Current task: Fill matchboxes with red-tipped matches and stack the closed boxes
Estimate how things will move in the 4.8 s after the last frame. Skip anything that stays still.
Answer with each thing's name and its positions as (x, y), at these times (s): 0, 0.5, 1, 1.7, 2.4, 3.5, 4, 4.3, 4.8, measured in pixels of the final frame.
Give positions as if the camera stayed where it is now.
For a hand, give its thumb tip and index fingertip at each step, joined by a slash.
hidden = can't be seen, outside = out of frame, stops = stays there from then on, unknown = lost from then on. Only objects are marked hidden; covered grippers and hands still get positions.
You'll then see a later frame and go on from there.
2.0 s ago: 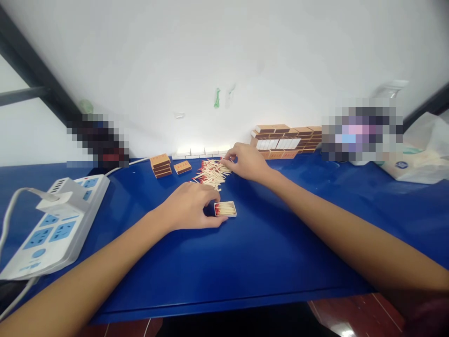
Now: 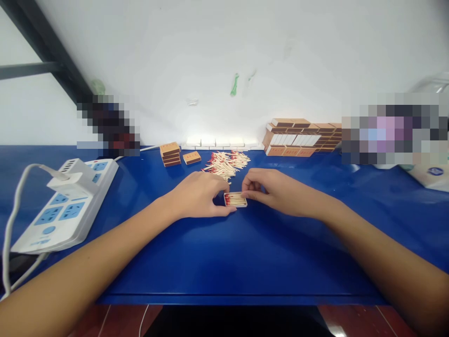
white matchbox tray: (236, 199) (235, 198) (235, 198) (236, 199) (236, 199) (235, 198) (234, 197) (234, 195) (232, 179)
orange-brown matchbox sleeve: hidden hidden hidden hidden hidden hidden (339, 123) (344, 118) (356, 105)
left hand: (235, 208)/(221, 201) (234, 208)/(222, 199) (235, 208)/(222, 200) (235, 208)/(222, 201) (234, 207)/(222, 199) (235, 206)/(219, 199) (234, 206)/(222, 199) (233, 205)/(221, 199) (230, 188)/(220, 182)
right hand: (242, 193)/(248, 197) (247, 183)/(251, 187) (243, 195)/(249, 197) (243, 185)/(247, 188) (244, 178)/(246, 180) (236, 193)/(238, 196) (347, 124)/(349, 123) unknown

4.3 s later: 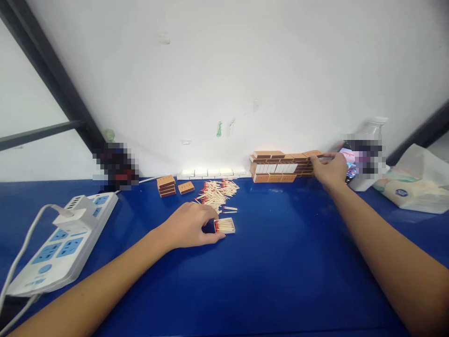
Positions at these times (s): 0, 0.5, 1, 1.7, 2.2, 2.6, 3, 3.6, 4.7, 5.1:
white matchbox tray: (224, 226) (221, 210) (217, 198) (222, 206) (222, 207) (220, 209) (218, 205) (217, 209) hidden hidden
orange-brown matchbox sleeve: (314, 152) (318, 145) (250, 196) (240, 204) (240, 205) (236, 204) (234, 203) (226, 209) (186, 185) (187, 185)
left hand: (223, 236)/(213, 229) (220, 218)/(212, 213) (216, 204)/(210, 193) (219, 214)/(216, 202) (220, 215)/(216, 204) (218, 216)/(215, 205) (221, 212)/(214, 199) (226, 223)/(226, 200) (187, 190)/(180, 181) (205, 198)/(208, 194)

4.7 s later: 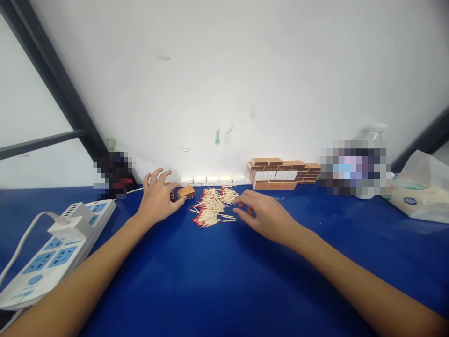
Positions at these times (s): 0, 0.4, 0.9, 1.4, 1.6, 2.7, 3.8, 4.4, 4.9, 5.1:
white matchbox tray: (238, 179) (238, 179) (235, 180) (219, 229) (222, 230) (223, 228) (211, 213) (221, 225) (226, 227) (226, 227)
small bunch of red-tipped matches: hidden hidden hidden hidden hidden hidden hidden (235, 212) (226, 229) (226, 229)
left hand: (186, 197)/(180, 188) (203, 206)/(206, 201) (211, 217)/(204, 222) (223, 247)/(212, 233) (219, 245)/(213, 236) (218, 243)/(211, 238) (205, 217)/(204, 209) (215, 233)/(217, 222) (221, 238)/(222, 225) (220, 239)/(222, 225)
right hand: (237, 211)/(234, 209) (247, 196)/(247, 197) (243, 180)/(245, 180) (228, 235)/(228, 237) (231, 221)/(231, 218) (229, 230)/(233, 235) (219, 225)/(224, 222) (239, 212)/(244, 215) (231, 227)/(235, 231) (231, 229)/(235, 231)

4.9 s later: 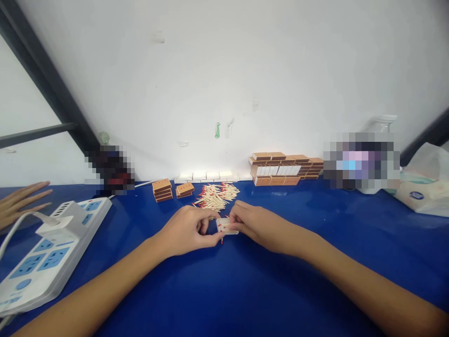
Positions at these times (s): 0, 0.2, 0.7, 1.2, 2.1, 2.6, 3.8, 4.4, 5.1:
white matchbox tray: (227, 226) (228, 226) (228, 229) (228, 228) (226, 228) (225, 229) (223, 228) (220, 204) (227, 218)
left hand: (221, 235)/(222, 222) (220, 236)/(222, 222) (221, 238)/(222, 226) (220, 238)/(221, 227) (219, 237)/(221, 226) (219, 239)/(219, 231) (219, 237)/(221, 227) (215, 213)/(213, 200) (221, 226)/(222, 212)
right hand: (231, 224)/(236, 228) (232, 226)/(236, 228) (234, 227)/(233, 228) (235, 222)/(234, 226) (226, 225)/(233, 230) (225, 231)/(227, 234) (228, 231)/(233, 234) (237, 217)/(240, 214) (235, 211)/(236, 214)

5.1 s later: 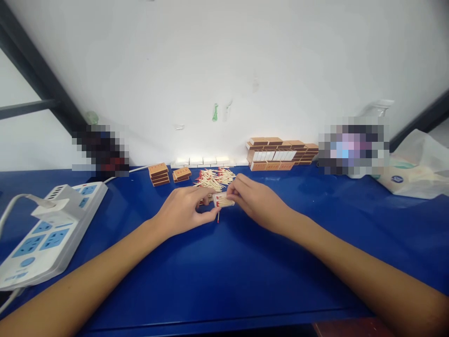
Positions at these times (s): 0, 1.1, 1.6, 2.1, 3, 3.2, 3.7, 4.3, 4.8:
white matchbox tray: (223, 199) (215, 187) (224, 208) (237, 240) (233, 228) (227, 219) (226, 209) (229, 214) (226, 214)
small bunch of red-tipped matches: hidden hidden hidden hidden (204, 189) (210, 187) (224, 205) (227, 212) (226, 214)
left hand: (217, 207)/(218, 195) (211, 192)/(207, 182) (218, 216)/(220, 206) (227, 254)/(226, 239) (225, 239)/(219, 231) (221, 227)/(214, 222) (220, 218)/(214, 213) (221, 222)/(219, 214) (220, 223)/(218, 215)
right hand: (231, 193)/(231, 196) (225, 214)/(229, 216) (230, 195)/(233, 198) (206, 199)/(204, 195) (205, 190)/(211, 194) (214, 186)/(216, 189) (224, 206)/(227, 208) (228, 211)/(229, 210) (229, 215)/(229, 216)

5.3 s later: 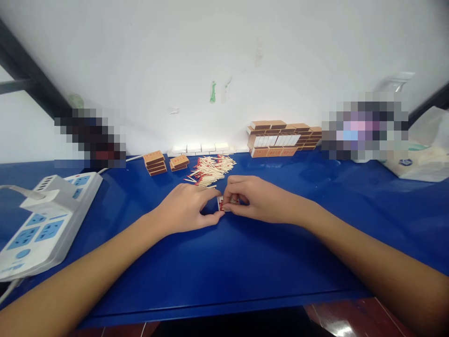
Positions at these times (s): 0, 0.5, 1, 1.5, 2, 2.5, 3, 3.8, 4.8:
white matchbox tray: (224, 203) (228, 204) (214, 187) (213, 188) (214, 195) (208, 183) (202, 172) (219, 196) (206, 183)
small bunch of red-tipped matches: hidden hidden hidden hidden hidden hidden (208, 193) (218, 195) hidden
left hand: (220, 212)/(217, 205) (219, 212)/(215, 205) (206, 194)/(205, 186) (205, 195)/(202, 188) (207, 206)/(203, 198) (199, 192)/(198, 184) (195, 182)/(191, 173) (211, 204)/(209, 194) (198, 190)/(196, 179)
right hand: (228, 209)/(227, 209) (233, 203)/(234, 206) (227, 184)/(227, 188) (232, 190)/(237, 193) (232, 180)/(235, 181) (222, 181)/(222, 184) (215, 191)/(218, 193) (219, 191)/(222, 194) (228, 185)/(230, 190)

